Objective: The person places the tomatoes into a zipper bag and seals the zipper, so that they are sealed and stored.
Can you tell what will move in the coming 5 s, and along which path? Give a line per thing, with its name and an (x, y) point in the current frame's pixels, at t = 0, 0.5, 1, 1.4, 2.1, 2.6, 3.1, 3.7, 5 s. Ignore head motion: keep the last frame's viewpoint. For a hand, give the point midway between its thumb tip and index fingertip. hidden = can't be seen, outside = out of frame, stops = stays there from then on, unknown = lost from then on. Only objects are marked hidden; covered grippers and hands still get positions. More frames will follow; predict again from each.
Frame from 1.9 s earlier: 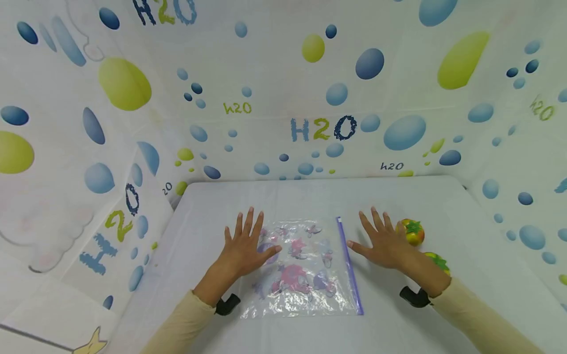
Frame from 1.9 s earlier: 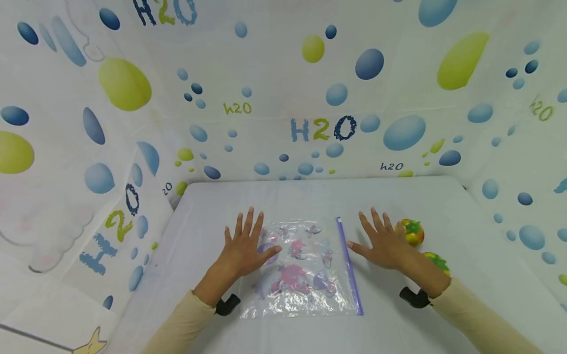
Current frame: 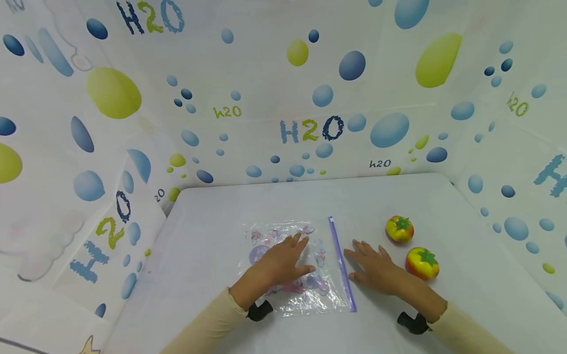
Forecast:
left hand: (304, 253) (322, 266) (328, 267) (328, 268) (326, 269) (317, 267) (305, 267) (291, 272) (291, 274)

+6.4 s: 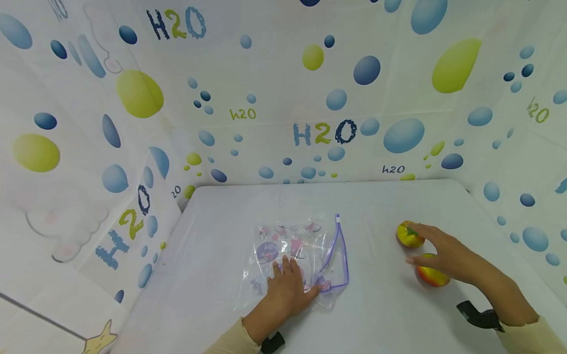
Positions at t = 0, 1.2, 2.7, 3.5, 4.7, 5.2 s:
yellow-red tomato with green stem: (432, 271) (432, 271) (432, 270) (430, 270) (410, 260) (395, 257)
right hand: (399, 244) (432, 265) (432, 271) (430, 270) (410, 262) (395, 260)

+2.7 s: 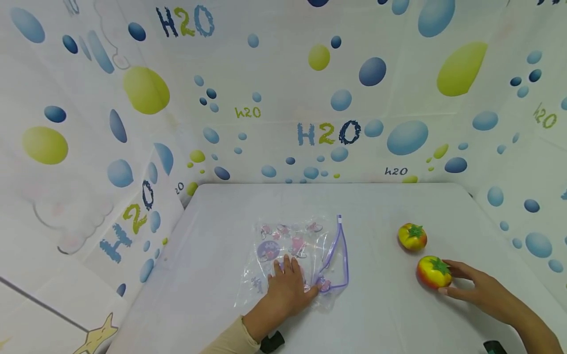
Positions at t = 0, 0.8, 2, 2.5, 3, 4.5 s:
yellow-red tomato with green stem: (434, 273) (432, 273) (412, 262) (397, 259) (378, 261) (344, 263)
right hand: (433, 274) (432, 274) (412, 265) (396, 262) (376, 263) (341, 262)

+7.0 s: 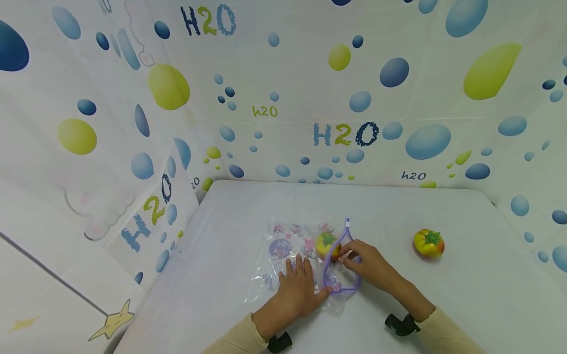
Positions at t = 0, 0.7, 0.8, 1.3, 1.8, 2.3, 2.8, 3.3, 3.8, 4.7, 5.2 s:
right hand: (333, 259) (327, 259) (327, 260) (331, 266) (340, 252) (361, 238) (385, 229) (408, 231) (425, 238) (430, 245) (430, 245)

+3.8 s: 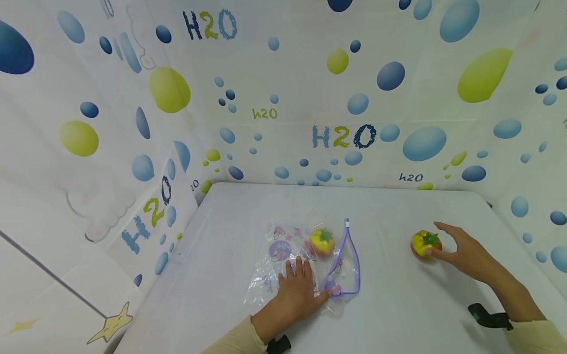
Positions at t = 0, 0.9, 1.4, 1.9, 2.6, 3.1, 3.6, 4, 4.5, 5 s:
yellow-red tomato with green stem: (426, 245) (427, 246) (426, 245) (426, 245) (427, 244) (424, 242) (414, 240) (405, 244) (388, 251) (373, 257)
right hand: (424, 238) (429, 245) (428, 246) (428, 246) (429, 246) (426, 244) (415, 243) (404, 246) (388, 252) (374, 257)

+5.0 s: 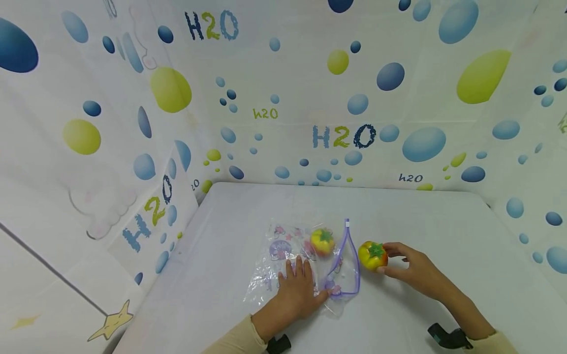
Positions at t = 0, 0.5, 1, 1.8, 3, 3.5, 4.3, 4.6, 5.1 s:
yellow-red tomato with green stem: (373, 257) (362, 261) (350, 265) (343, 261) stops
left hand: (312, 277) (311, 277) (310, 277) (311, 276) (312, 276) (314, 275) (314, 272) (312, 270) (309, 264)
right hand: (373, 256) (362, 261) (348, 265) (341, 262) (342, 270) (340, 270) (346, 272) (353, 274) (356, 290)

